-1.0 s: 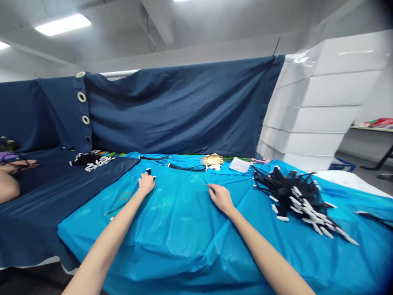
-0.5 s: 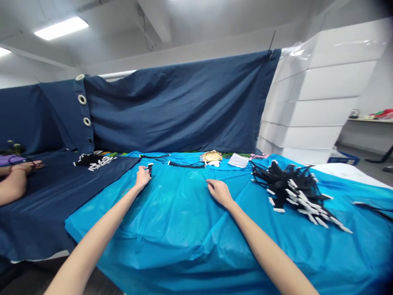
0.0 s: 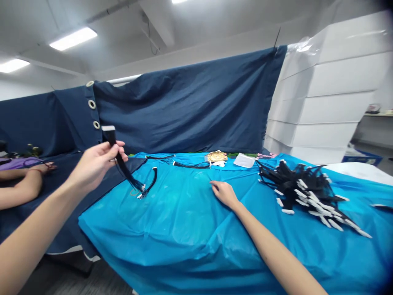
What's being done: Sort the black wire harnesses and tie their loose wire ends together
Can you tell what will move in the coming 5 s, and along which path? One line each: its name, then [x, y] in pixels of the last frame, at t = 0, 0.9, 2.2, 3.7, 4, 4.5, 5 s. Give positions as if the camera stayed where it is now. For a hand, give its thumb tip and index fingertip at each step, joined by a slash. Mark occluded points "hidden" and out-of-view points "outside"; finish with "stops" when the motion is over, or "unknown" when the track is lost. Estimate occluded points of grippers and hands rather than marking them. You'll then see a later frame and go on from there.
black wire harness bunch with white connectors: [122, 166] [207, 220] [208, 226] [222, 190] [223, 188] [223, 190] [217, 191]
left hand: [121, 146]/[124, 144] [213, 182]/[212, 189] [211, 181]/[211, 185] [215, 203]/[211, 198] [214, 192]/[216, 183] [215, 192]/[218, 189] [213, 190]/[215, 187]
right hand: [213, 187]/[209, 184] [217, 184]/[207, 181] [211, 181]/[214, 188] [246, 178]/[244, 177] [246, 177]/[244, 178] [241, 177]/[245, 178] [226, 179]/[228, 179]

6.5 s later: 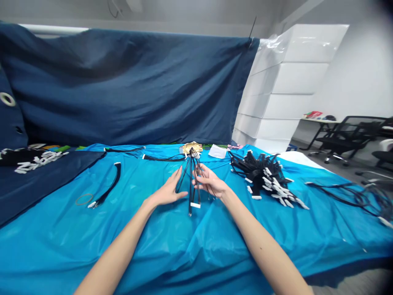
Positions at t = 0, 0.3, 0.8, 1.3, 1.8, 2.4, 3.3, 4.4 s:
black wire harness bunch with white connectors: [193, 176] [185, 180] [175, 179] [173, 178] [165, 176] [165, 178] [164, 181] [164, 186]
left hand: [187, 193]/[184, 167] [183, 171]/[174, 156] [171, 164]/[168, 157] [172, 166]/[169, 167] [161, 157]/[164, 159] [164, 160]/[165, 159] stops
right hand: [197, 178]/[196, 168] [198, 189]/[189, 173] [191, 183]/[189, 174] [191, 178]/[190, 176] [195, 178]/[194, 178] [189, 188]/[189, 191] [196, 170]/[193, 172] [180, 191]/[180, 187]

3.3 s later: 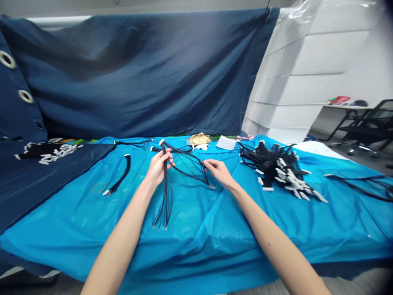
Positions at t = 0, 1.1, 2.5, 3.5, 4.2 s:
right hand: [203, 163]/[201, 166] [188, 183]/[187, 180] [207, 159]/[207, 163] [206, 163]/[205, 167] [204, 170]/[201, 175]

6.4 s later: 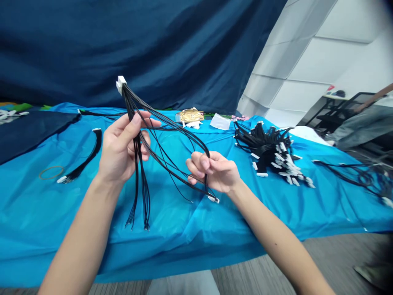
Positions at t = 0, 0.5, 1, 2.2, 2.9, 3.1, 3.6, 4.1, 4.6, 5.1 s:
black wire harness bunch with white connectors: [150, 150] [149, 150] [147, 149] [153, 152] [150, 157] [150, 155] [148, 161] [146, 165] [145, 162] [149, 156]
left hand: [139, 115]/[150, 117] [139, 115]/[149, 116] [136, 115]/[149, 114] [146, 117]/[156, 117] [150, 123]/[155, 126] [148, 125]/[152, 132] [140, 133]/[142, 135] [140, 131]/[140, 138] [134, 130]/[133, 131] [137, 124]/[141, 120]
right hand: [209, 163]/[207, 169] [210, 162]/[210, 171] [208, 162]/[211, 167] [194, 179]/[180, 177] [200, 138]/[197, 144] [204, 136]/[200, 141] [179, 164]/[182, 168] [184, 165]/[186, 160] [188, 148]/[193, 156] [188, 149]/[192, 158]

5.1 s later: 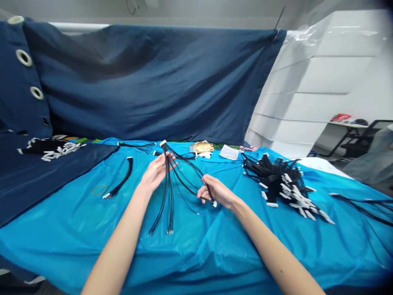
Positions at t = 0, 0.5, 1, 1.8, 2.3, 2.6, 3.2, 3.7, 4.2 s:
left hand: [166, 155]/[169, 153] [167, 155]/[166, 153] [171, 155]/[167, 158] [164, 158]/[164, 160] [167, 159]/[166, 159] [167, 158]/[162, 156] [166, 153]/[167, 159] [168, 155]/[167, 159] [170, 159]/[170, 161]
right hand: [203, 176]/[205, 184] [201, 176]/[201, 184] [200, 181]/[201, 188] [205, 179]/[205, 185] [213, 171]/[211, 177] [215, 167]/[212, 173] [197, 186]/[193, 192] [198, 186]/[194, 188] [208, 172]/[205, 175]

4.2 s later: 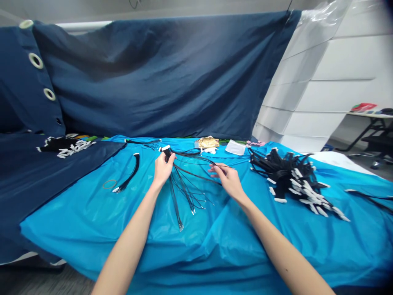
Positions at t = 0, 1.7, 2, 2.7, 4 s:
black wire harness bunch with white connectors: [182, 179] [178, 177] [176, 185] [177, 179] [178, 180]
left hand: [175, 154]/[175, 156] [174, 155]/[175, 153] [178, 163]/[178, 159] [186, 162]/[188, 159] [189, 167]/[192, 168]
right hand: [213, 167]/[210, 169] [238, 155]/[227, 153] [242, 153]/[231, 153] [261, 149]/[256, 149] [266, 148]/[261, 149]

